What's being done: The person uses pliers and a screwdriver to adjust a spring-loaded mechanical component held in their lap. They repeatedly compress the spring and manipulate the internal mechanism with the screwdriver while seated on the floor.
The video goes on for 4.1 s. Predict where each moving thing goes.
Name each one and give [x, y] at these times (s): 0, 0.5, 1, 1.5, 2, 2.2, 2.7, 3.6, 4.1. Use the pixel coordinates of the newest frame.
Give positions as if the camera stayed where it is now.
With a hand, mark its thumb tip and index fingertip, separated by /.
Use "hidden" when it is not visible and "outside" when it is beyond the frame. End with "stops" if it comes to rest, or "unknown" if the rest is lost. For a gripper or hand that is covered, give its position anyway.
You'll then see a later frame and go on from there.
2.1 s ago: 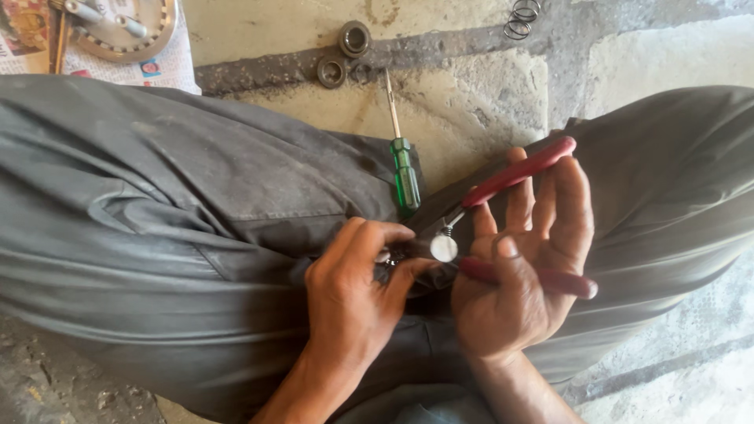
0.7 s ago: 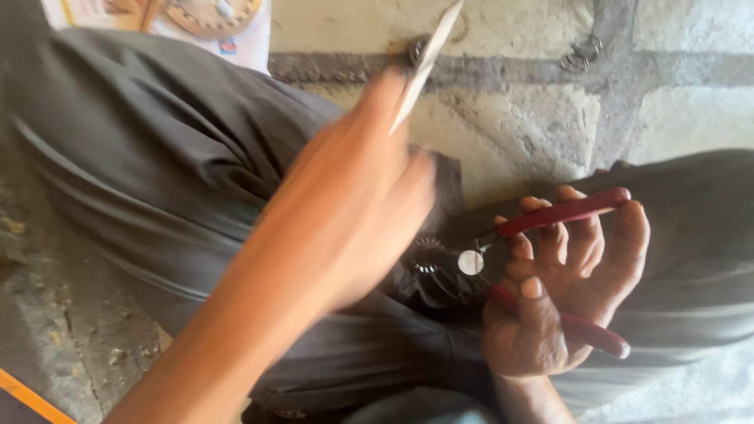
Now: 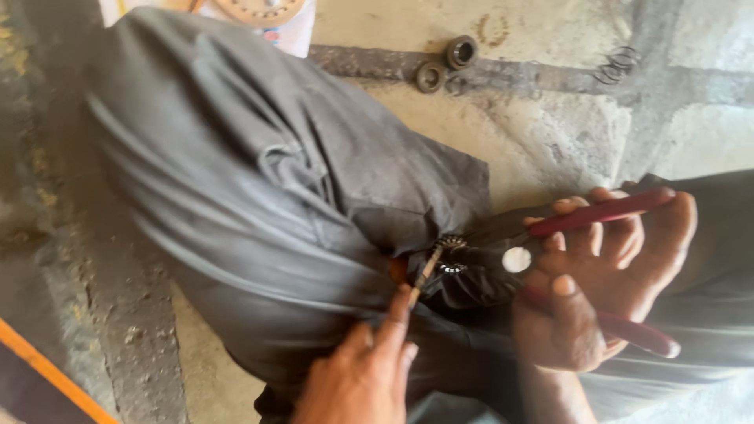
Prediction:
red-handled circlip pliers: [544, 227] [534, 279] [525, 282] [526, 284] [523, 291] [518, 293] [519, 287] [525, 217] [513, 221]
green-handled flat screwdriver: [412, 297] [396, 246] [424, 211] [436, 191] [428, 165] [422, 151] [416, 233] [407, 331] [408, 332]
metal shaft with gear: [481, 257] [461, 287] [453, 289] [457, 293] [454, 307] [449, 302] [456, 304] [466, 271] [457, 268]
left hand: [409, 355]/[404, 288] [372, 267]/[383, 233] [422, 235]/[408, 227] [429, 238]/[403, 235] [449, 234]/[417, 232] [448, 213]/[429, 216] [436, 221]/[425, 227] [394, 373]/[397, 330] [401, 359]/[400, 312]
right hand: [561, 276]/[680, 212] [615, 325]/[622, 269] [648, 311]/[585, 285] [644, 312]/[571, 288] [637, 322]/[569, 296] [638, 324]/[574, 296] [637, 316]/[573, 291] [563, 261]/[639, 185] [542, 256]/[616, 175]

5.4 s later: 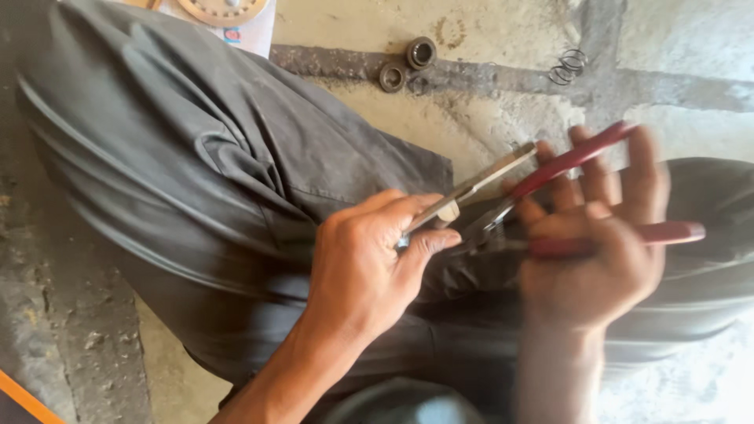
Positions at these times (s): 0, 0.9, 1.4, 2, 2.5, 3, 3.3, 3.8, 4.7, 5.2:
red-handled circlip pliers: [524, 191] [499, 182] [484, 171] [493, 196] [533, 252] [501, 187] [489, 185] [485, 171] [494, 178] [494, 168]
green-handled flat screwdriver: [418, 224] [435, 227] [444, 230] [451, 235] [449, 228] [434, 225] [438, 230] [445, 228] [431, 243] [435, 245]
metal shaft with gear: [438, 217] [457, 221] [466, 227] [475, 231] [476, 222] [461, 216] [467, 222] [473, 223] [456, 246] [461, 247]
left hand: [452, 235]/[446, 205] [471, 235]/[465, 201] [479, 237]/[466, 207] [476, 233]/[474, 207] [471, 226]/[470, 200] [471, 230]/[460, 199] [475, 237]/[463, 198] [482, 238]/[469, 198] [464, 244]/[461, 213] [464, 249]/[469, 219]
right hand: [602, 214]/[639, 131] [538, 205]/[584, 124] [522, 168]/[556, 107] [499, 242]/[586, 180] [492, 249]/[572, 207] [547, 219]/[614, 141] [532, 214]/[583, 133] [541, 174]/[571, 113] [544, 199]/[591, 127] [534, 188]/[576, 129]

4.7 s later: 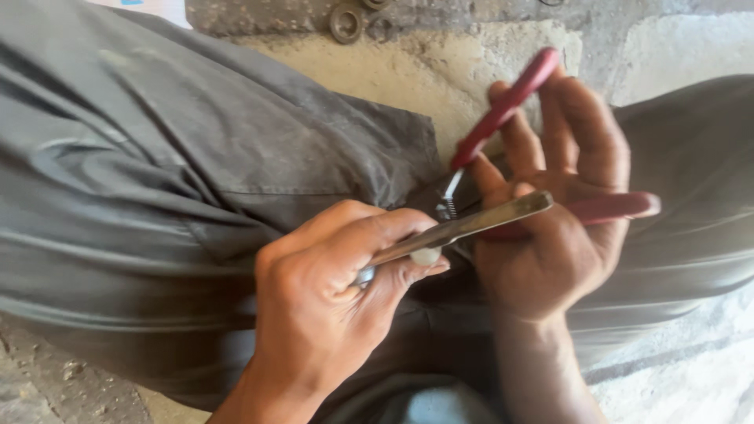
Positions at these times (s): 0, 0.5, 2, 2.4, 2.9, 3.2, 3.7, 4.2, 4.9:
red-handled circlip pliers: [465, 159] [463, 148] [431, 177] [447, 172] [470, 174] [496, 167] [618, 164] [478, 169] [530, 161]
green-handled flat screwdriver: [391, 253] [396, 255] [407, 247] [327, 276] [317, 227] [443, 96] [413, 159] [335, 268] [386, 209]
metal shaft with gear: [422, 253] [428, 254] [445, 242] [425, 229] [410, 203] [444, 183] [445, 154] [383, 250] [421, 207]
left hand: [432, 248]/[423, 214] [434, 254]/[433, 219] [457, 244]/[441, 207] [359, 316]/[335, 256] [339, 261]/[335, 242] [459, 134]/[438, 128] [423, 210]/[409, 181] [396, 260]/[377, 235] [451, 223]/[421, 188]
right hand: [527, 182]/[582, 81] [514, 171]/[563, 85] [465, 233]/[525, 86] [479, 221]/[551, 81] [472, 195]/[507, 96] [497, 195]/[529, 98] [719, 221]/outside [544, 207]/[580, 89] [622, 190]/[663, 86]

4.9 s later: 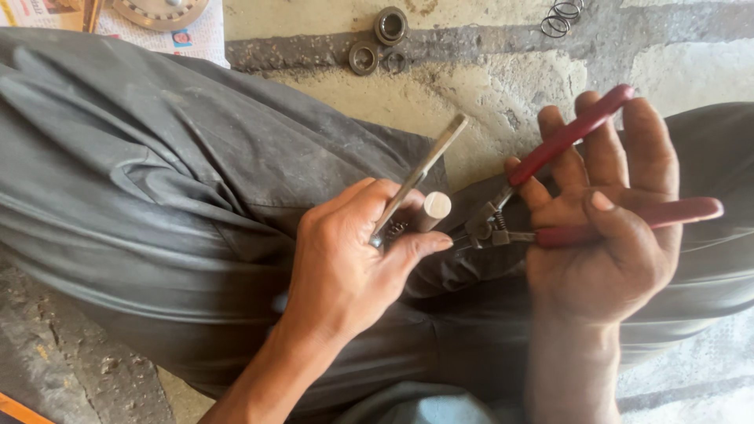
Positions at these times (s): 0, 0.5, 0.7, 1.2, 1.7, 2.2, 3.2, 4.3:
red-handled circlip pliers: [521, 177] [531, 176] [531, 176] [494, 171] [483, 168] [478, 163] [479, 174] [492, 183]
green-handled flat screwdriver: [389, 219] [407, 210] [418, 209] [404, 240] [408, 241] [409, 236] [411, 235] [417, 239]
metal shaft with gear: [419, 218] [405, 235] [441, 204] [430, 244] [439, 244] [435, 238] [437, 241] [449, 247]
left hand: [447, 232]/[420, 201] [453, 221]/[430, 198] [449, 229]/[439, 195] [416, 252]/[428, 224] [428, 253]/[432, 225] [427, 251]/[431, 222] [428, 250]/[430, 219] [423, 255]/[433, 221]
right hand: [602, 202]/[637, 108] [622, 203]/[658, 112] [619, 201]/[660, 111] [560, 197]/[594, 99] [538, 180]/[572, 99] [531, 178]/[562, 96] [542, 182]/[559, 99] [529, 214]/[599, 172]

